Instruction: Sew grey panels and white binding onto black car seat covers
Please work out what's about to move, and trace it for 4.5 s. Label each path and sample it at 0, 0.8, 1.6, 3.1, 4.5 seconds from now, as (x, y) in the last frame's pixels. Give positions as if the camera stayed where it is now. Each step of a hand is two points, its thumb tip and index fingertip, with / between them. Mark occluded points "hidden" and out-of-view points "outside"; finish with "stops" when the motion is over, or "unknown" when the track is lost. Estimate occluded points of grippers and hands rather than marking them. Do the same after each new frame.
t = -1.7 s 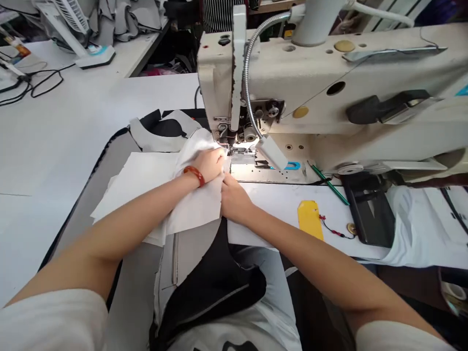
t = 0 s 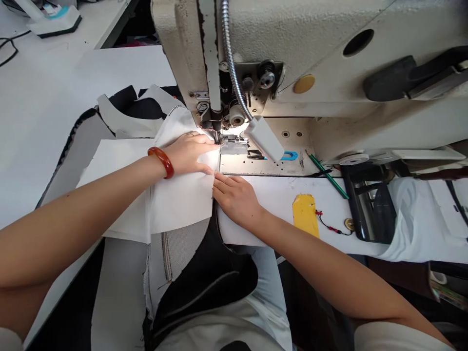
black and grey car seat cover: (154, 219) (160, 216) (164, 215) (158, 200) (154, 205)
left hand: (214, 170)/(218, 149) (211, 167)/(211, 172) (217, 180)/(215, 173) (216, 183)/(220, 169) (199, 184)/(217, 155)
right hand: (217, 187)/(214, 193) (221, 204)/(213, 202) (224, 196)/(224, 195) (224, 212)/(221, 197) (205, 241)/(189, 227)

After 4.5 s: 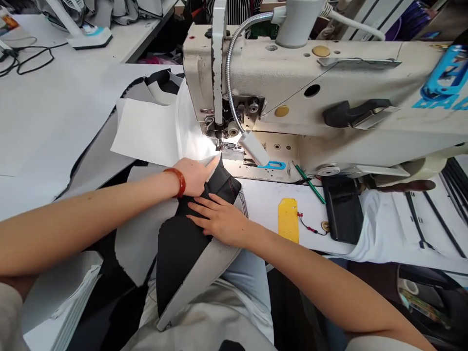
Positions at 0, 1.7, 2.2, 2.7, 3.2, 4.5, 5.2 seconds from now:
black and grey car seat cover: (161, 195) (143, 140) (142, 138) (141, 139) (150, 138) (151, 134) (149, 138)
left hand: (200, 182)/(217, 158) (210, 159)/(212, 158) (210, 154)/(210, 158) (208, 162)/(207, 157) (208, 161)/(212, 161) (215, 154)/(216, 156) (212, 162)/(211, 164)
right hand: (201, 230)/(188, 217) (175, 174)/(176, 172) (225, 163)/(216, 157) (212, 157)/(213, 163) (216, 168)/(212, 172) (216, 173)/(212, 163) (211, 181)/(205, 180)

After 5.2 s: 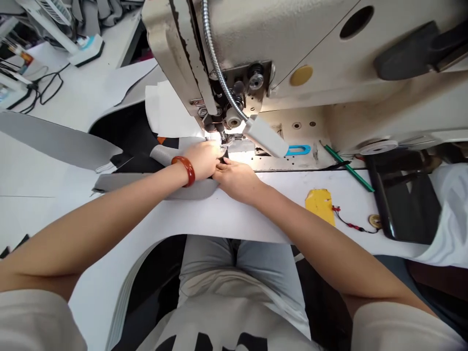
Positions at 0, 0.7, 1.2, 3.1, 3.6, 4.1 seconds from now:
black and grey car seat cover: (146, 146) (148, 141) (148, 139) (134, 164) (129, 157) (131, 166)
left hand: (218, 159)/(218, 161) (222, 152)/(220, 154) (213, 156)/(213, 159) (220, 176)/(222, 171) (211, 160)/(211, 163) (214, 174)/(217, 177)
right hand: (220, 180)/(214, 180) (227, 172)/(221, 174) (226, 181)/(218, 181) unknown

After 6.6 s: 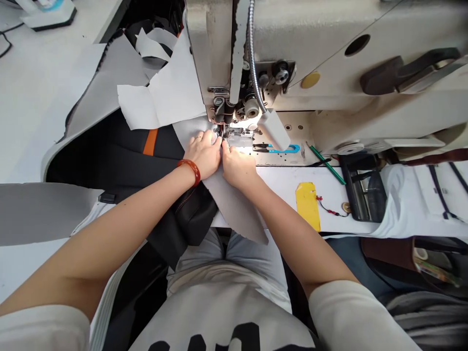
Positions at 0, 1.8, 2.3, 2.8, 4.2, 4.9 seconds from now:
black and grey car seat cover: (135, 156) (136, 143) (142, 140) (140, 143) (147, 130) (146, 118)
left hand: (220, 149)/(221, 143) (212, 161)/(215, 165) (216, 147)/(216, 152) unknown

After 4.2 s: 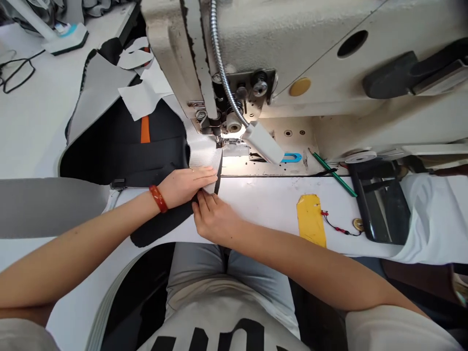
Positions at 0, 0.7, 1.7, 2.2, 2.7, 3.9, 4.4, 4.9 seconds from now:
black and grey car seat cover: (135, 146) (136, 134) (122, 114) (107, 149) (32, 216) (25, 241) (72, 259) (75, 248)
left hand: (206, 180)/(218, 181) (209, 162)/(217, 165) (177, 127)/(188, 131) (98, 163)/(85, 156) (51, 224)/(56, 197) unknown
right hand: (198, 208)/(196, 200) (207, 189)/(201, 179) (209, 175)/(205, 160) (134, 136)/(138, 126) (144, 173)/(149, 176) (106, 255)/(106, 219) (133, 174)/(110, 168) (89, 164)/(115, 174)

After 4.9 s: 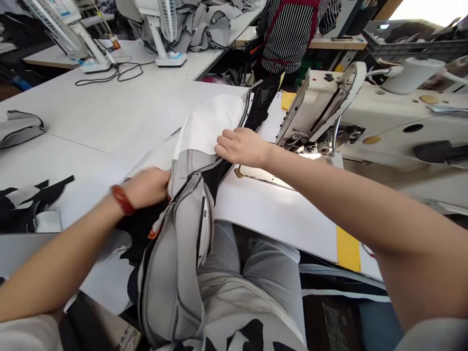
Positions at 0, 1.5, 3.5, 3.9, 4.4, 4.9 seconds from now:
black and grey car seat cover: (183, 190) (229, 192) (228, 189) (228, 203) (259, 175) (240, 181)
right hand: (221, 141)/(222, 153) (250, 259)/(246, 255) (245, 208)/(246, 204) (265, 247)/(258, 237) (242, 168)/(252, 189) (258, 156)/(252, 193)

